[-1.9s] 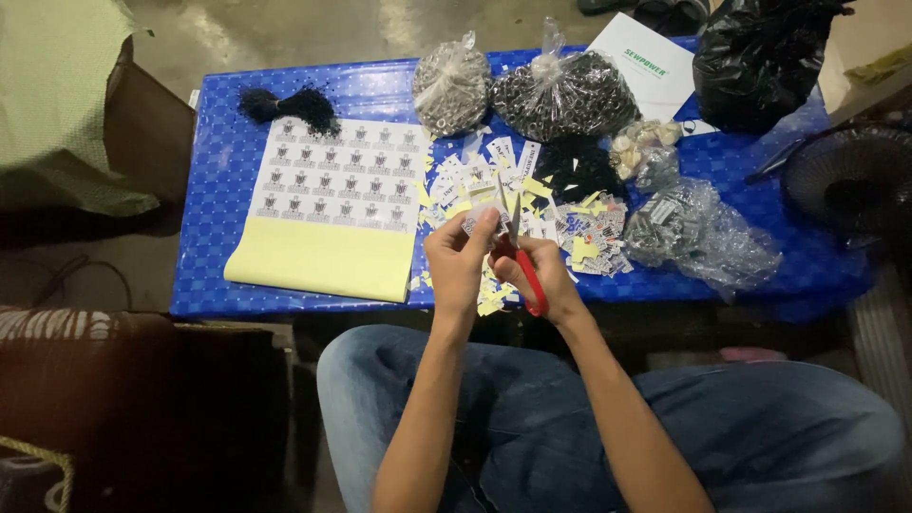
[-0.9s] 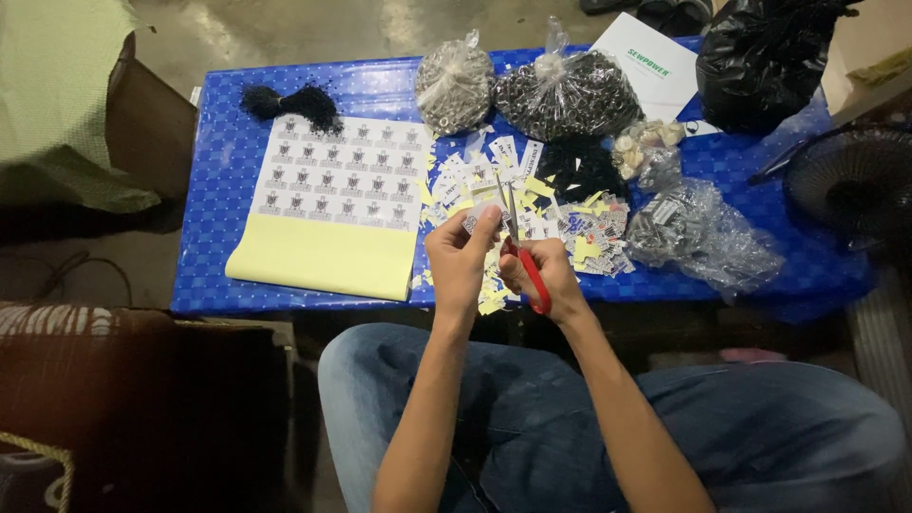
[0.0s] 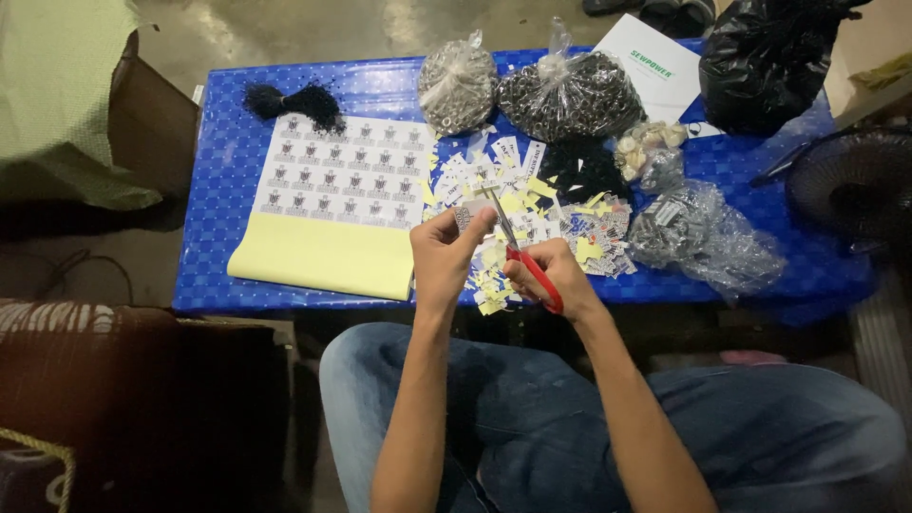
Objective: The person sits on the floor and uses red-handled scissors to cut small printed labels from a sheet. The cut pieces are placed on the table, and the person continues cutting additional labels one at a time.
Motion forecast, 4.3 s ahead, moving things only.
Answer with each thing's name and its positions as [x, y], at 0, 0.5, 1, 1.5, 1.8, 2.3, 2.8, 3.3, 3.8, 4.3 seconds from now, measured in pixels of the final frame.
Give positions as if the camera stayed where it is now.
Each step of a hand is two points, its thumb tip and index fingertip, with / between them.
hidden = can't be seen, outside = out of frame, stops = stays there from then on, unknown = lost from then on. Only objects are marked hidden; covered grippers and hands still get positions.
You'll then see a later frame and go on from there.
small printed label: [473, 215] [469, 213] [473, 199] [476, 196] [478, 202] [478, 201] [485, 202] stops
left hand: [489, 215]/[487, 228] [479, 197]/[486, 210] [479, 206]/[488, 210] [490, 208]/[498, 224] [492, 214]/[492, 232] [490, 214]/[496, 229] [495, 214]/[497, 224] stops

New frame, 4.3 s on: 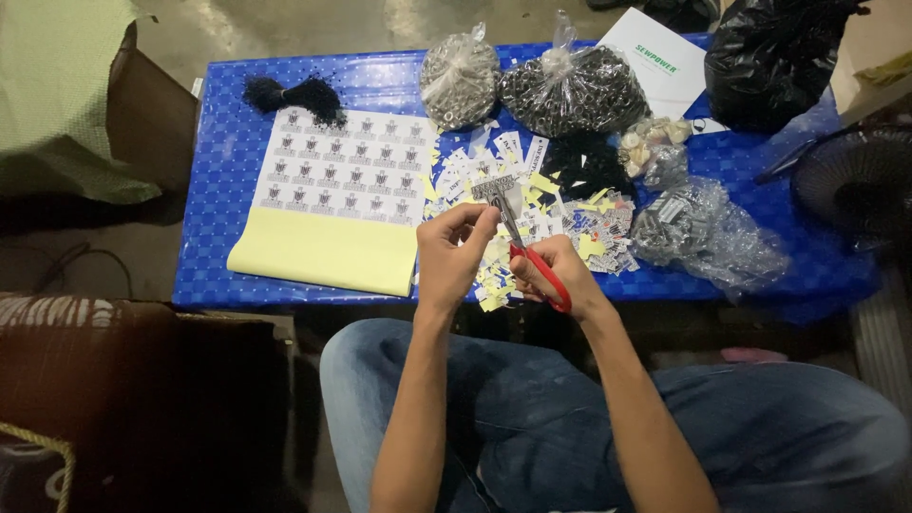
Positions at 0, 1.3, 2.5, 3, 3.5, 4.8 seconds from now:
red-handled scissors: [522, 248] [517, 245] [522, 243] [520, 239] [558, 222] [534, 243]
small printed label: [494, 195] [497, 209] [505, 206] [504, 206] [507, 224] [509, 194]
left hand: [497, 209]/[503, 214] [509, 214]/[509, 227] [509, 210]/[513, 216] [511, 206]/[514, 213] [523, 222]/[518, 233] [512, 212]/[517, 212]
right hand: [502, 257]/[529, 290] [511, 246]/[502, 288] [525, 242]/[510, 285] [504, 239]/[510, 284] [517, 234]/[524, 240] [498, 266]/[517, 269]

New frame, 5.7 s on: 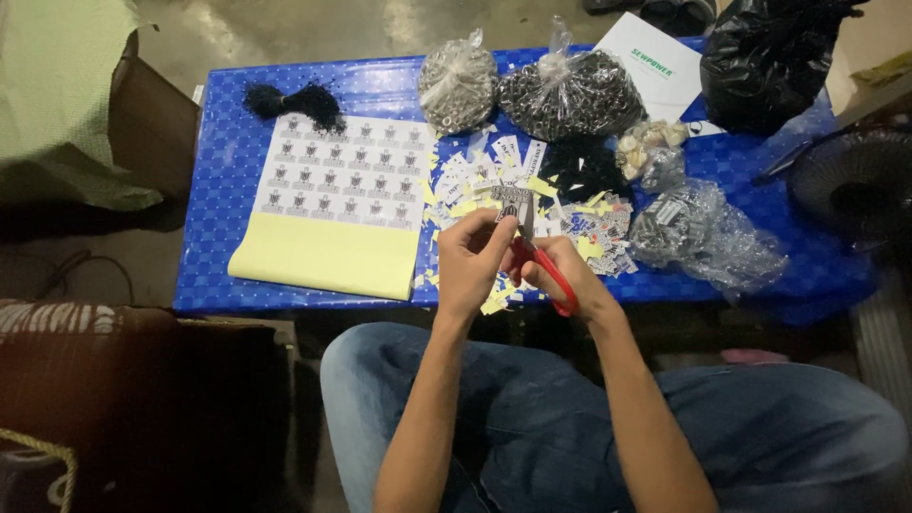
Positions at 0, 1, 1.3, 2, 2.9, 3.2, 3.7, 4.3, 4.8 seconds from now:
left hand: [512, 219]/[519, 220] [512, 218]/[516, 215] [510, 218]/[516, 218] [507, 217]/[513, 221] [499, 210]/[506, 217] [500, 208]/[509, 216] [503, 209]/[509, 218] [504, 217]/[511, 230] [497, 212]/[501, 232]
right hand: [503, 269]/[507, 281] [506, 264]/[518, 292] [509, 263]/[524, 294] [510, 255]/[533, 293] [507, 249]/[506, 289] [500, 247]/[504, 292] [498, 246]/[508, 289] [495, 250]/[506, 295] [495, 252]/[503, 296]

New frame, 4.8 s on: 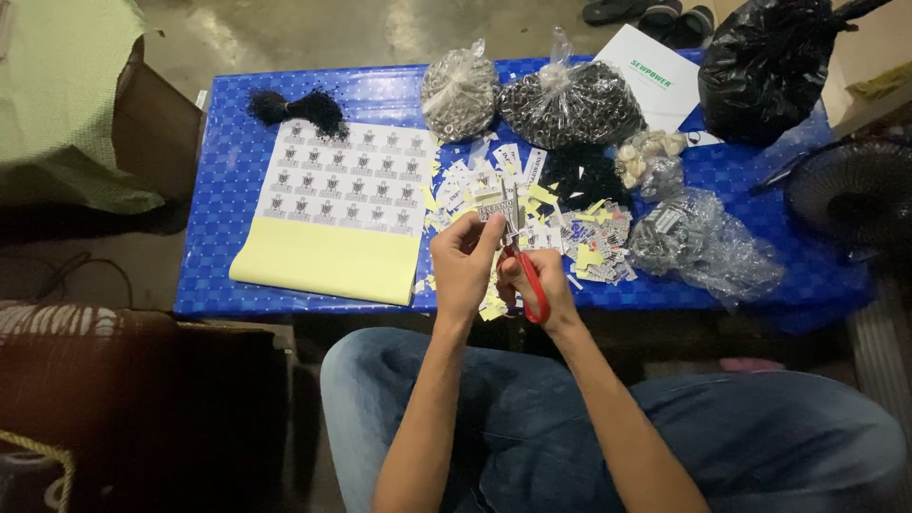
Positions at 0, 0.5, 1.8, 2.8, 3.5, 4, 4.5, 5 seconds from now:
red-handled scissors: [517, 252] [522, 250] [522, 252] [528, 251] [551, 233] [551, 234] [529, 254] [527, 255]
small printed label: [497, 214] [503, 215] [515, 232] [521, 232] [512, 230] [511, 234] [516, 246] [515, 246]
right hand: [497, 257]/[504, 301] [498, 256]/[503, 298] [506, 259]/[501, 292] [509, 253]/[505, 289] [522, 232]/[520, 266] [504, 243]/[507, 264] [504, 274]/[502, 278] [502, 273]/[509, 285]

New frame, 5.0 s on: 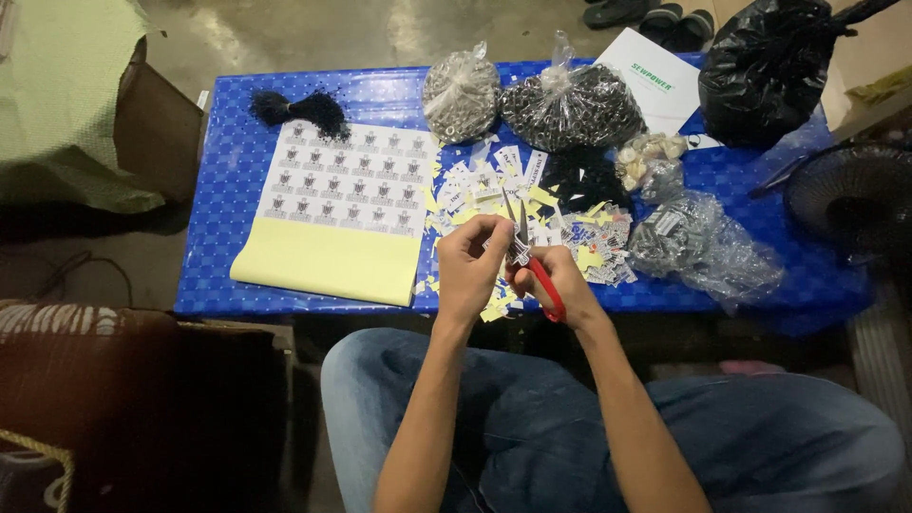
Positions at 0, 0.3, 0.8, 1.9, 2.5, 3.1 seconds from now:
red-handled scissors: [529, 256] [528, 257] [530, 257] [524, 257] [547, 242] [573, 230]
small printed label: [517, 248] [516, 248] [519, 244] [505, 245] [504, 244] [519, 221]
right hand: [503, 274]/[510, 286] [510, 273]/[523, 289] [510, 270]/[502, 292] [513, 269]/[530, 295] [502, 253]/[510, 262] [528, 234]/[535, 252]

